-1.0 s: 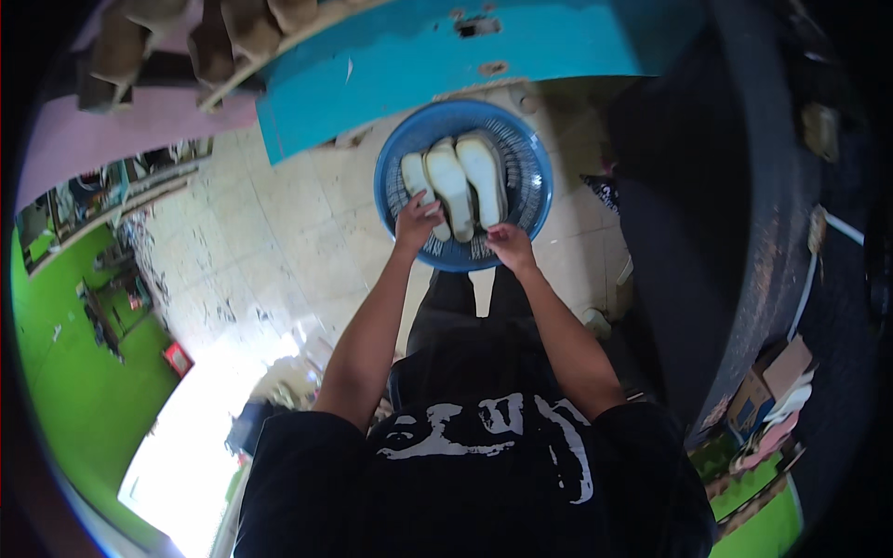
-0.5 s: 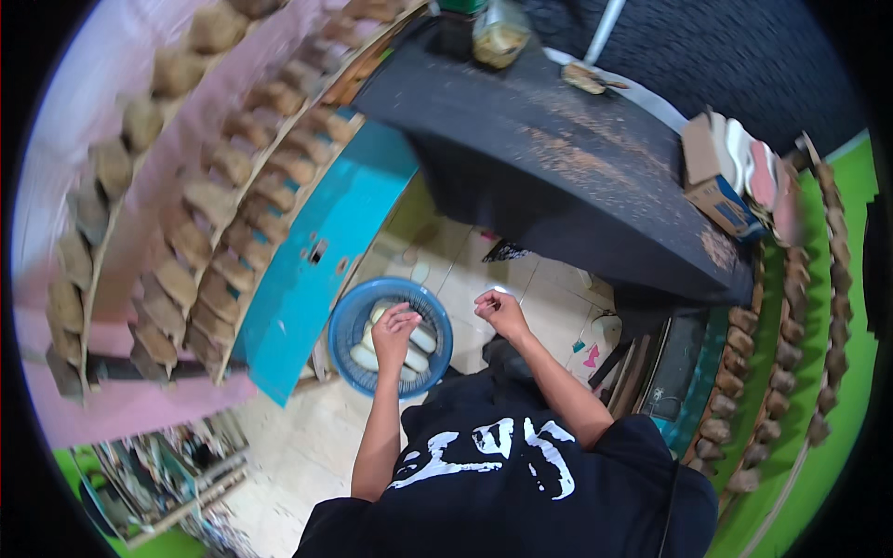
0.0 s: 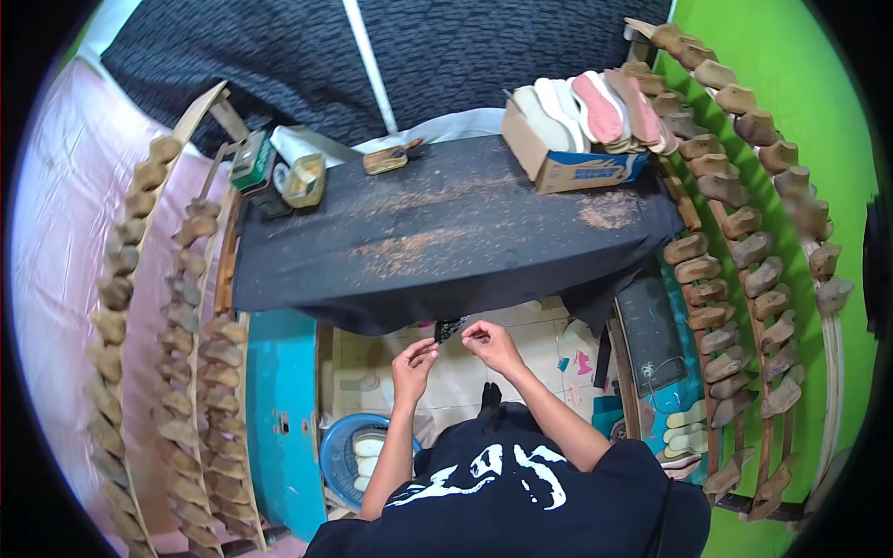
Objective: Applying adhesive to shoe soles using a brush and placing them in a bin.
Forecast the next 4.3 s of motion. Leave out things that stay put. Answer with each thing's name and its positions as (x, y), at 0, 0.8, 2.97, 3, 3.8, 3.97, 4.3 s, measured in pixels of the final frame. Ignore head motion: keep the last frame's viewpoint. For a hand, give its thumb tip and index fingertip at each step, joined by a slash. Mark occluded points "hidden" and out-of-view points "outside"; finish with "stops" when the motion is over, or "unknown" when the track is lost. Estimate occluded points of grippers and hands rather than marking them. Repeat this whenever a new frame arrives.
pink shoe sole: (597, 109) (597, 109) (402, 227) (399, 227) (403, 227) (400, 229) (406, 225)
left hand: (435, 354)/(431, 341) (500, 224)/(502, 218) (359, 253)/(360, 251) (359, 253)/(359, 251) (379, 241)/(376, 239) (385, 244)/(384, 242) (401, 247)/(404, 244)
right hand: (462, 341)/(464, 338) (532, 242)/(533, 240) (450, 226)/(450, 221) (450, 228)/(450, 222) (417, 255)/(421, 251) (413, 250)/(421, 243) (403, 258)/(421, 234)

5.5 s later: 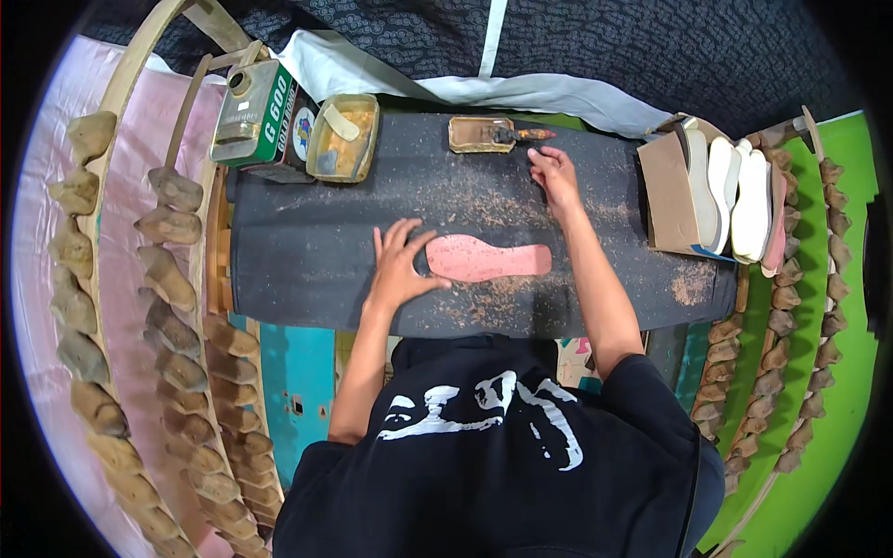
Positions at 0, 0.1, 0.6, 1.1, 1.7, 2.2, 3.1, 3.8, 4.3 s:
small glue brush with reddish handle: (523, 134) (526, 136) (507, 118) (514, 244) (503, 251) (506, 254) (562, 237) (434, 274) (444, 244)
right hand: (528, 154)/(537, 153) (526, 137)/(529, 139) (515, 122)/(516, 117) (504, 240)/(509, 234) (487, 254)/(496, 246) (497, 254)/(504, 248) (541, 232)/(548, 231) (439, 273)/(439, 264) (445, 242)/(453, 235)

